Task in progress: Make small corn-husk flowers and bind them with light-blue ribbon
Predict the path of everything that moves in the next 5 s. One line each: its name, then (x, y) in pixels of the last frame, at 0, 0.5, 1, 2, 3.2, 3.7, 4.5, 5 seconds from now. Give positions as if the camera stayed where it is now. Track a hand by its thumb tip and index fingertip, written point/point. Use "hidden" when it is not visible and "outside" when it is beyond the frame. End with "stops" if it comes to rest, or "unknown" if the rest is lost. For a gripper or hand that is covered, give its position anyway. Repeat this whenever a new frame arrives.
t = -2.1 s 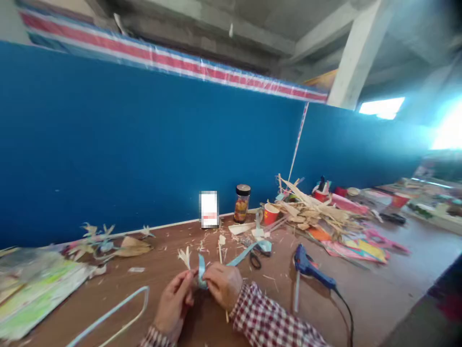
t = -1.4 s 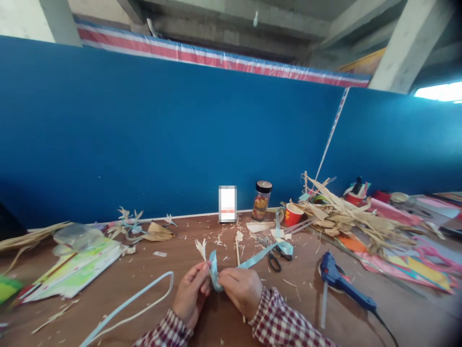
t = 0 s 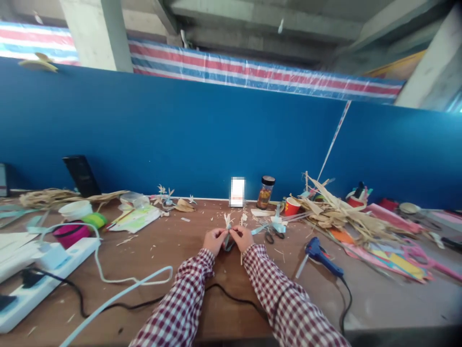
small corn-husk flower: (227, 223) (225, 224) (224, 226) (229, 233) stops
left hand: (229, 230)/(229, 232) (229, 233)/(227, 234) (226, 237)/(226, 235) (228, 242)/(226, 240) stops
right hand: (231, 230)/(229, 231) (237, 228)/(235, 229) (233, 238)/(232, 236) (232, 239)/(230, 240) stops

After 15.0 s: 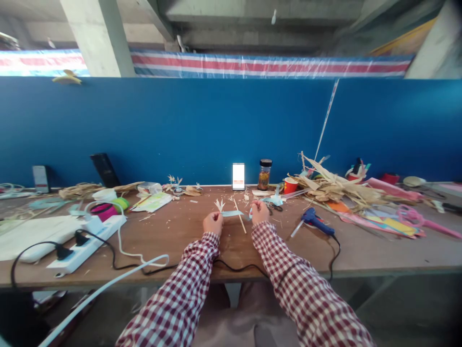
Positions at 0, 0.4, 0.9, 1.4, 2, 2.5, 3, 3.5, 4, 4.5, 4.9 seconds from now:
small corn-husk flower: (220, 206) (222, 207) (227, 208) (228, 208) (230, 208) (231, 209) (221, 203) (229, 208) (237, 202) (232, 205) (232, 205)
light-blue ribbon: (249, 212) (257, 206) (257, 206) (257, 207) (257, 206) (257, 207) (264, 216) stops
left hand: (221, 214)/(222, 213) (224, 214)/(225, 213) (226, 215)/(228, 213) (228, 216)/(228, 216) (229, 217)/(231, 214) (228, 217)/(227, 212) (222, 211)/(222, 209) (230, 217)/(231, 215) (233, 220)/(232, 219) (230, 215)/(230, 211) (231, 218)/(229, 217)
right hand: (254, 203)/(252, 202) (233, 209)/(231, 207) (228, 214)/(228, 214) (230, 215)/(230, 216) (232, 213)/(231, 215) (235, 212)/(233, 214) (235, 209)/(232, 205) (228, 213)/(227, 215) (235, 206)/(236, 210) (230, 212)/(231, 213) (231, 211)/(231, 212)

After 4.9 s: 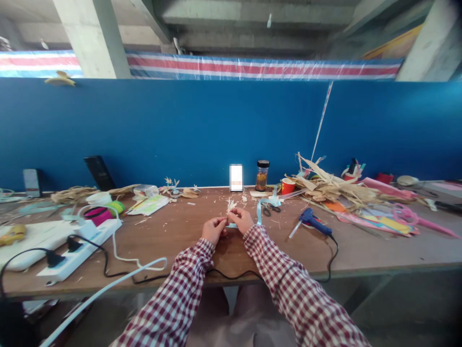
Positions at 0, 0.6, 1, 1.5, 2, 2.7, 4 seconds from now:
small corn-husk flower: (230, 207) (220, 205) (222, 205) (222, 206) (222, 206) (223, 206) (216, 204)
blue hot glue gun: (311, 220) (311, 220) (311, 220) (310, 217) (313, 212) (324, 206) (258, 202)
left hand: (229, 220)/(227, 219) (223, 217)/(222, 218) (224, 218)/(223, 218) (224, 219)/(222, 218) (224, 219)/(223, 218) (224, 219)/(223, 219) (220, 217)/(219, 216)
right hand: (229, 213)/(229, 214) (233, 249)/(229, 241) (280, 268)/(274, 255) (317, 226)/(317, 220) (325, 219)/(322, 214) (333, 216)/(331, 208) (249, 210)/(248, 217)

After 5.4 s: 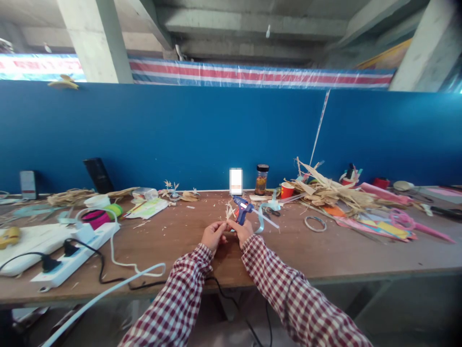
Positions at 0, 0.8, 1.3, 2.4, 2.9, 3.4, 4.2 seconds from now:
small corn-husk flower: (229, 213) (229, 214) (229, 214) (214, 210) stops
blue hot glue gun: (243, 207) (243, 208) (243, 208) (242, 212) (237, 217) stops
left hand: (227, 222)/(228, 223) (230, 225)/(228, 227) (229, 225)/(227, 227) (216, 219)/(215, 221) stops
right hand: (228, 220)/(235, 221) (228, 221)/(234, 221) (228, 220)/(234, 221) (248, 217)/(238, 224) (245, 221)/(234, 228) (243, 222)/(235, 231) (243, 222)/(235, 231)

